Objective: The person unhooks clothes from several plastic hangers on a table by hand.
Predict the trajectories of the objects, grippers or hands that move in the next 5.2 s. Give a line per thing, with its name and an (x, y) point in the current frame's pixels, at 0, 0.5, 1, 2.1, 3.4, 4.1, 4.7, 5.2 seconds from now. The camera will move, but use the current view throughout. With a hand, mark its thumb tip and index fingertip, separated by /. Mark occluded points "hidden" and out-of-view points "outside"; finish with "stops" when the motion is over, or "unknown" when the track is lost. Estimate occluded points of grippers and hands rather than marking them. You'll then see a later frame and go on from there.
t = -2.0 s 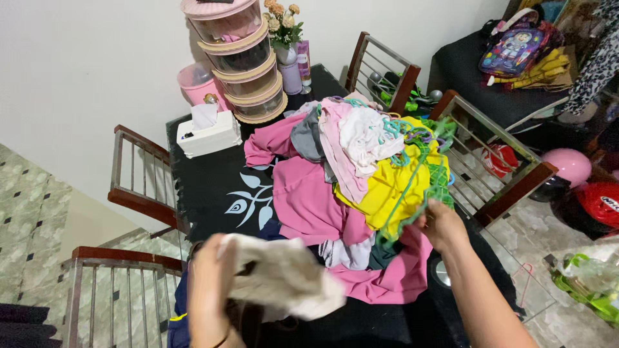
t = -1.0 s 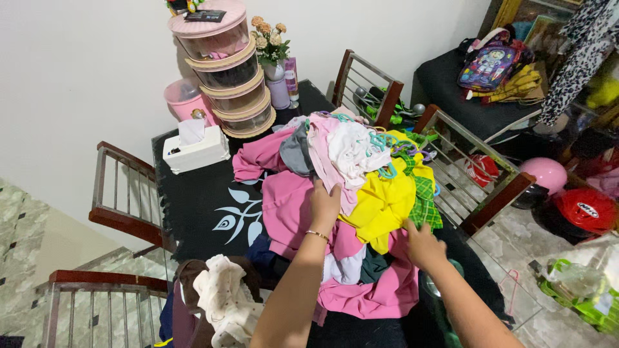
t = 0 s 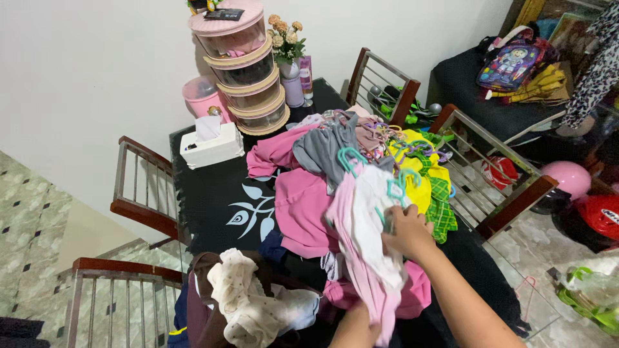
white garment with small logo: (377, 213) (380, 273) (376, 267) (232, 304) stops
teal plastic hanger: (395, 189) (397, 231) (405, 238) (441, 275) hidden hidden hidden hidden
light pink cartoon-print garment: (363, 261) (378, 323) (378, 323) (378, 323) (374, 294) (348, 296) (304, 273) (314, 278)
teal plastic hanger: (350, 159) (357, 211) (357, 211) (357, 211) (390, 250) (399, 210) (407, 180) (343, 196)
left hand: (376, 309)/(368, 298) (381, 252)/(369, 231) (356, 224)/(353, 218) (191, 258)/(182, 260) (352, 215)/(351, 213) (319, 269)/(324, 274) (238, 236)/(246, 237) (326, 265)/(316, 246)
right hand: (381, 236)/(390, 208) (391, 251)/(411, 223) (397, 244)/(418, 225) (444, 259)/(472, 262) (400, 242)/(396, 236) (424, 213)/(416, 213) (424, 198)/(416, 193) (362, 215)/(351, 213)

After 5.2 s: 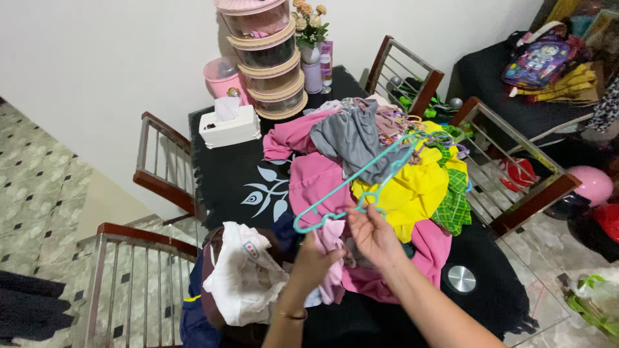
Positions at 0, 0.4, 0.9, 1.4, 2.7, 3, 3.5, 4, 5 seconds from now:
light pink cartoon-print garment: (331, 259) (293, 270) (239, 255) stops
teal plastic hanger: (360, 184) (387, 199) (423, 269) hidden hidden hidden hidden hidden hidden
grey garment: (350, 138) (350, 138) (350, 138) (354, 139) (371, 293) (370, 281) (364, 276) (264, 260) (226, 266)
mauve plastic hanger: hidden hidden hidden hidden (380, 231) (387, 230) (394, 204) (410, 244) hidden
dusty pink garment: (389, 122) (389, 122) (389, 122) (389, 122) (389, 122) (389, 122) (389, 122) (389, 122) (358, 122)
left hand: (338, 252)/(328, 233) (272, 255)/(271, 251) (283, 202)/(258, 187) (369, 171)/(353, 165) (362, 231)/(347, 224) (320, 214)/(318, 213) (388, 277)/(379, 259) (226, 239)/(219, 245) (346, 159)/(341, 147)
right hand: (375, 206)/(364, 204) (396, 207)/(386, 213) (422, 251)/(436, 246) (432, 325)/(447, 312) (386, 237)/(385, 231) (411, 229)/(409, 223) (412, 224)/(401, 221) (430, 225)/(423, 221) (423, 318)/(437, 301)

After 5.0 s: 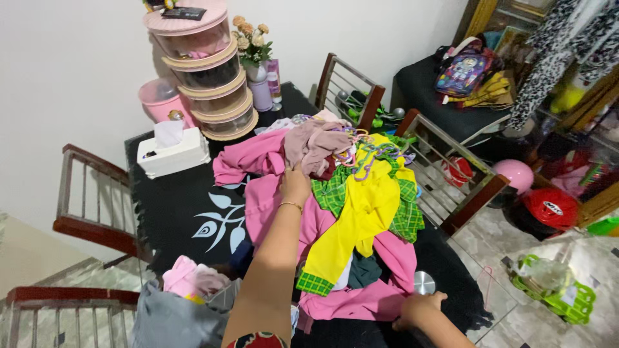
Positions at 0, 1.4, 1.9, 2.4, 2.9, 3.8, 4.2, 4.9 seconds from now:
dusty pink garment: (314, 145) (330, 324) (311, 292) (305, 294) (198, 305) (189, 325) stops
purple plastic hanger: hidden (335, 286) (315, 256) (381, 204) (393, 292) (469, 333) hidden hidden
maroon garment: (327, 168) (327, 168) (327, 168) (327, 168) (327, 168) (327, 168) (312, 145) (335, 260)
left hand: (307, 177)/(301, 165) (307, 268)/(299, 257) (268, 242)/(265, 241) (264, 265)/(263, 264) (137, 283)/(106, 278) (261, 281)/(248, 283) (313, 190)/(315, 186) (386, 331)/(378, 325)
right hand: (399, 330)/(410, 309) (323, 270)/(330, 248) (354, 245)/(352, 244) (417, 198)/(406, 195) (395, 261)/(397, 254) (406, 325)/(411, 313) (404, 305)/(411, 303) (381, 234)/(387, 231)

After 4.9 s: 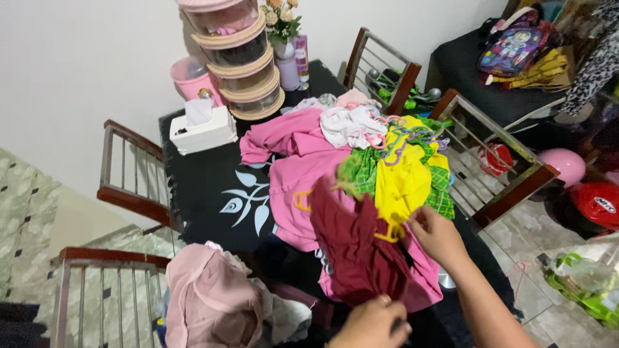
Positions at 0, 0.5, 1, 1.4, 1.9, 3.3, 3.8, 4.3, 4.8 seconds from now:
maroon garment: (356, 249) (361, 278) (351, 274) (346, 269) (353, 282) (389, 315) (349, 306) (185, 318) (222, 337)
yellow plastic hanger: (372, 220) (313, 217) (311, 217) (335, 229) (385, 256) (422, 192) (355, 198) (399, 245) (443, 284)
left hand: (406, 325)/(397, 317) (327, 238)/(324, 230) (318, 245)/(320, 239) (281, 234)/(284, 222) (309, 231)/(304, 210) (341, 259)/(333, 227) (317, 271)/(307, 245) (108, 252)/(67, 256) (341, 182)/(333, 167)
right hand: (407, 225)/(414, 222) (335, 232)/(329, 216) (315, 226)/(315, 220) (353, 236)/(352, 228) (369, 259)/(365, 250) (448, 214)/(444, 207) (377, 228)/(364, 225) (419, 234)/(417, 241) (460, 276)/(464, 280)

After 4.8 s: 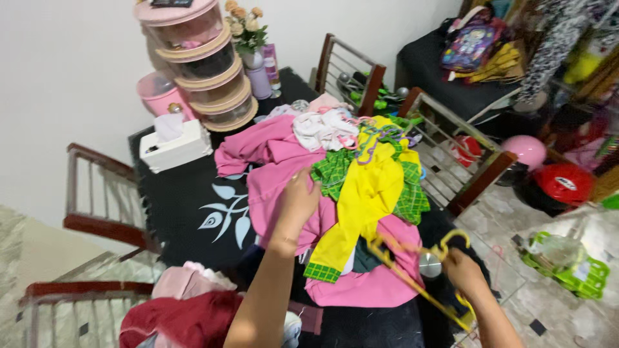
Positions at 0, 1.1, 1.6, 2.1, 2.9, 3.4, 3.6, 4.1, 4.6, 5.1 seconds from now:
white dotted garment: (324, 130) (335, 216) (332, 223) (345, 246) (350, 269) (134, 313) (127, 305) (139, 320) stops
pink plastic hanger: (348, 135) (348, 207) (351, 209) (364, 251) (397, 191) (374, 229) (372, 237) (379, 249) (380, 238) hidden
left hand: (318, 182)/(308, 169) (376, 274)/(373, 271) (357, 272)/(355, 260) (338, 227)/(328, 214) (332, 255)/(331, 249) (32, 320)/(19, 317) (147, 274)/(81, 288) (364, 241)/(358, 233) (365, 241)/(370, 237) (340, 185)/(329, 164)
right hand: (442, 261)/(446, 265) (400, 242)/(399, 243) (357, 224)/(358, 225) (374, 270)/(375, 249) (411, 224)/(397, 211) (390, 223)/(379, 225) (386, 226)/(375, 232) (395, 234)/(387, 243) (354, 217)/(372, 180) (411, 283)/(412, 250)

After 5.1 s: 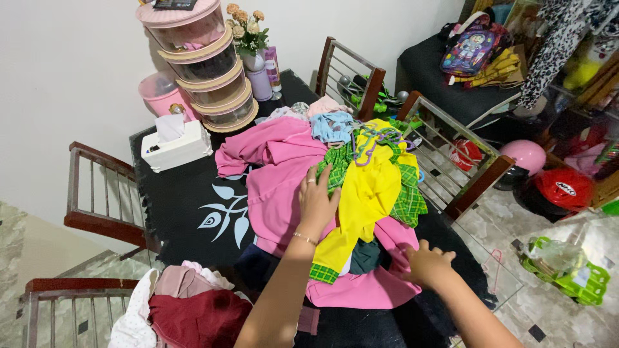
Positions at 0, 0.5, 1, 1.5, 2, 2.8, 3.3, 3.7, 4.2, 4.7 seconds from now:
green plaid garment: (335, 166) (341, 187) (349, 204) (361, 217) (368, 227) (351, 233) (349, 229) (353, 230) (346, 244) (346, 244)
yellow shirt with green plaid trim: (370, 191) (380, 194) (426, 215) stops
purple and teal plastic hangers: (368, 145) (368, 145) (372, 172) (373, 176) (350, 186) (329, 212) (332, 220) (335, 192) (343, 193) (345, 208)
left hand: (336, 188)/(326, 166) (352, 231)/(348, 226) (359, 269)/(352, 263) (338, 234)/(333, 223) (292, 193)/(291, 177) (286, 206)/(280, 188) (277, 202)/(280, 192) (286, 206)/(282, 199) (334, 236)/(334, 214) (350, 234)/(354, 230)
right hand: (407, 285)/(408, 253) (373, 227)/(379, 211) (360, 212)/(372, 198) (379, 222)/(379, 210) (400, 241)/(406, 234) (359, 218)/(366, 221) (364, 224)/(375, 229) (373, 214)/(378, 219) (378, 184)/(369, 192) (363, 220)/(364, 217)

